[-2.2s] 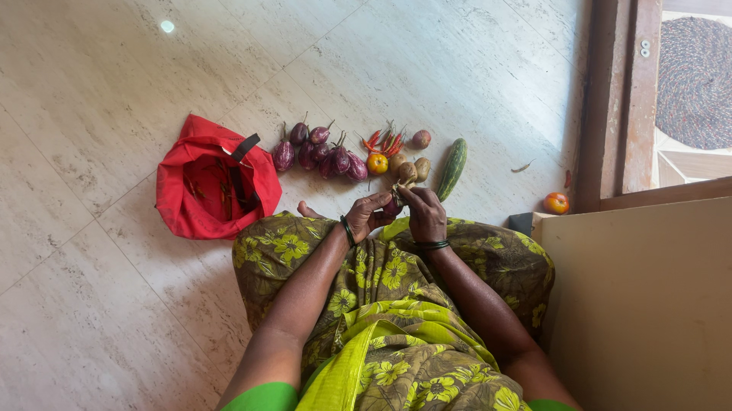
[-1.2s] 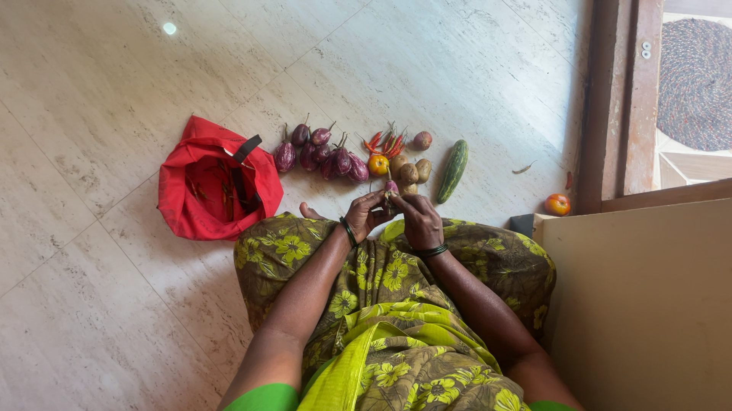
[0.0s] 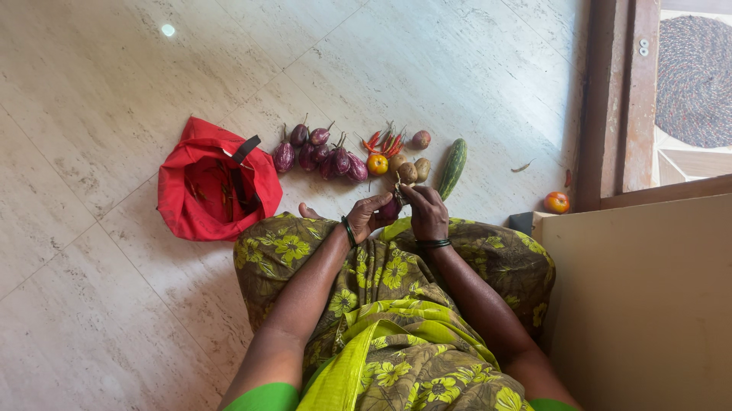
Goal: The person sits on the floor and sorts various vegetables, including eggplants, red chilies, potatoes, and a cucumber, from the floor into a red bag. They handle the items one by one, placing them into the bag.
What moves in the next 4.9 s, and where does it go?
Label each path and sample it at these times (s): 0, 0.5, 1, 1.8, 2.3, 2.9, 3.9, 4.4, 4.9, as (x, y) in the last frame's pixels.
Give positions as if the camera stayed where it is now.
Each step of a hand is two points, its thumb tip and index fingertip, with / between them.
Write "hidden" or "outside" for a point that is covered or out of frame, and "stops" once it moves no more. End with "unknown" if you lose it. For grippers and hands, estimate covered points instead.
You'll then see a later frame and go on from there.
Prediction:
striped purple eggplant: (389, 208) (381, 192) (383, 205) (383, 198) (388, 200) (386, 190) (373, 184) (363, 167) (363, 167)
left hand: (385, 196)/(393, 198) (368, 186)/(380, 187) (381, 189)/(391, 192) (379, 187)/(386, 191) (382, 188)/(389, 190) (380, 187)/(386, 192) (376, 181)/(371, 174) (305, 135)/(289, 128) (317, 149)/(303, 128)
right hand: (411, 198)/(403, 186) (397, 219)/(379, 206) (405, 207)/(395, 192) (405, 208)/(394, 193) (410, 197)/(402, 184) (401, 207)/(387, 196) (402, 209)/(392, 200) (401, 216)/(393, 211) (402, 220)/(395, 213)

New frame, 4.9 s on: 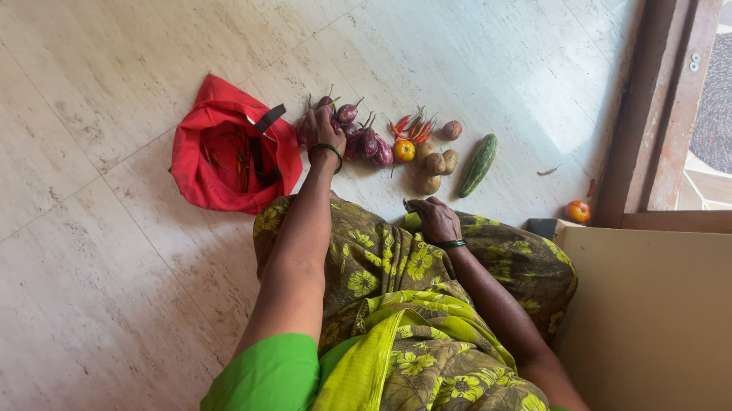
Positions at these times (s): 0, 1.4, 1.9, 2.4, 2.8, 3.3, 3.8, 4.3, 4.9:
red cloth bag: (236, 148) (226, 149) (216, 149) (218, 154) (183, 163) (172, 243) (162, 240) (111, 257) (84, 178)
pile of red and green chilies: hidden (211, 173) (208, 167) (215, 171) hidden hidden hidden hidden (158, 286)
left hand: (337, 130)/(325, 106) (208, 188)/(171, 168) (261, 180)/(218, 162) (265, 199)/(249, 171) (172, 202)/(169, 194) (139, 277)/(103, 301) (183, 273)/(171, 262) (31, 298)/(27, 299) outside

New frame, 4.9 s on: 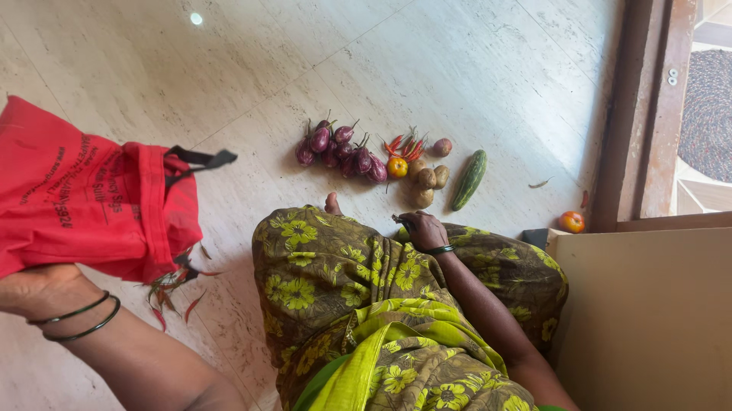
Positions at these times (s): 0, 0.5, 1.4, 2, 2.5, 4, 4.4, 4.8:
red cloth bag: (97, 200) (218, 176) (192, 158) (269, 198) (284, 192) (277, 187) (256, 173) (215, 138)
left hand: (3, 243)/(12, 233) (248, 208)/(230, 186) (146, 206)/(138, 172) (187, 217)/(203, 211) (190, 193)/(186, 175) (152, 153)/(160, 135) (157, 136)/(163, 127) (148, 120)/(147, 109)
right hand: (405, 222)/(400, 218) (411, 224)/(405, 221) (392, 208)/(392, 194) (335, 161)/(335, 132) (372, 157)/(355, 155) (332, 206)/(327, 184) (294, 218)/(282, 166) (285, 202)/(276, 199)

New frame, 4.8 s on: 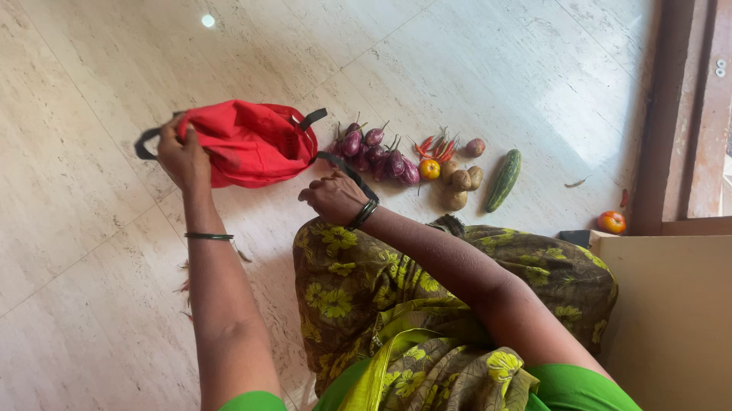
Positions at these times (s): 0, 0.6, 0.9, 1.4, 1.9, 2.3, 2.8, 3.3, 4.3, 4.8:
red cloth bag: (248, 143) (259, 169) (283, 168) (284, 180) (287, 179) (288, 187) (285, 189) (293, 167) (282, 171) (282, 171)
bunch of purple eggplants: (372, 158) (372, 158) (372, 158) (372, 158) (372, 158) (372, 158) (372, 158) (372, 158) (372, 158) (401, 149)
left hand: (189, 127)/(188, 117) (189, 150)/(199, 154) (272, 169)/(207, 162) (253, 193)/(253, 155) (260, 208)/(228, 193) (248, 193)/(236, 189) (302, 181)/(284, 162) (282, 162)/(275, 157) (371, 138)/(364, 134) (389, 116)/(358, 98)
right hand: (313, 202)/(305, 199) (314, 204)/(305, 179) (304, 207)/(296, 201) (304, 186)/(296, 181) (326, 189)/(323, 148) (322, 198)/(310, 161) (322, 180)/(315, 176) (343, 156)/(329, 146) (425, 205)/(425, 182) (407, 190)/(412, 148)

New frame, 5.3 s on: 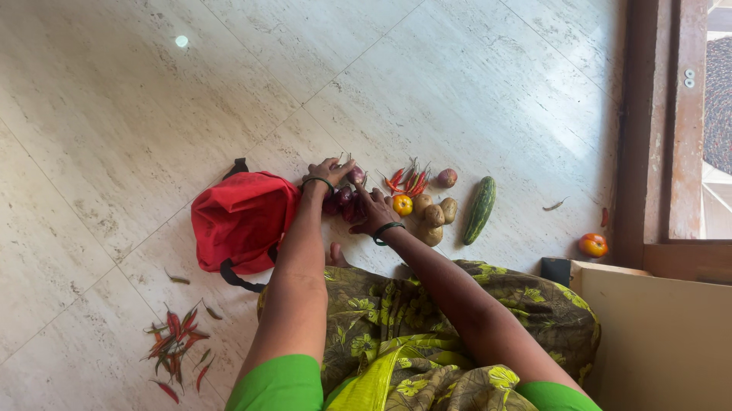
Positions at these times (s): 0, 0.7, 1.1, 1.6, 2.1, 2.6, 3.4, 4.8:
red cloth bag: (242, 221) (242, 221) (242, 221) (242, 221) (242, 221) (242, 221) (209, 238) (245, 212)
striped purple eggplant: hidden hidden (365, 204) (388, 199) (390, 196) (227, 237) hidden hidden
bunch of purple eggplants: (344, 200) (346, 206) (341, 208) (351, 205) (346, 204) (214, 250) (221, 250) (247, 221)
small purple eggplant: (356, 176) (374, 167) stops
left hand: (356, 165)/(336, 156) (353, 182)/(328, 172) (338, 188)/(330, 186) (341, 198)/(340, 191) (327, 197)/(330, 191) (199, 250)/(201, 233) (218, 244)/(186, 250) (347, 221)/(337, 207)
right hand: (353, 235)/(356, 181) (357, 231)/(361, 181) (359, 224)/(361, 182) (376, 210)/(383, 174) (374, 215)/(386, 162) (218, 268)/(205, 205) (247, 235)/(238, 202) (350, 256)/(337, 255)

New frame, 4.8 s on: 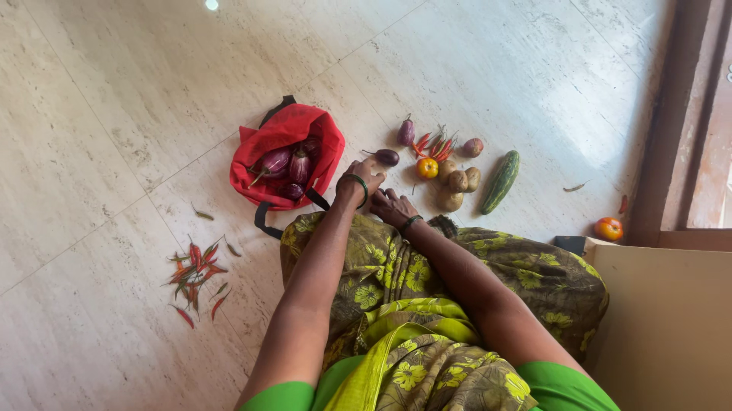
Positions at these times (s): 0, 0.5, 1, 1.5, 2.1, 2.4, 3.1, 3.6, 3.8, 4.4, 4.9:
small purple eggplant: (406, 131) (406, 131) (405, 134) (391, 132) (385, 135) (396, 135) (399, 176) (396, 176) (380, 152) (294, 140) hidden
small dark purple eggplant: hidden (398, 211) (398, 209) (405, 206) (406, 208) (406, 208) (410, 198) (401, 201) (387, 178) (301, 163) hidden
left hand: (384, 176)/(374, 161) (401, 176)/(402, 122) (398, 158)/(412, 132) (397, 153)/(405, 129) (386, 157)/(394, 137) (394, 161)/(406, 135) (404, 191)/(402, 178) (412, 183)/(389, 164) (391, 158)/(368, 144) (303, 155)/(292, 127) (301, 135)/(268, 100)
right hand: (381, 213)/(368, 210) (403, 226)/(393, 217) (404, 224)/(394, 215) (406, 214)/(401, 205) (412, 212)/(412, 201) (412, 210)/(414, 201) (413, 203)/(419, 177) (413, 182)/(417, 173) (395, 162)/(403, 141) (454, 196)/(464, 176) (436, 232)/(443, 224)

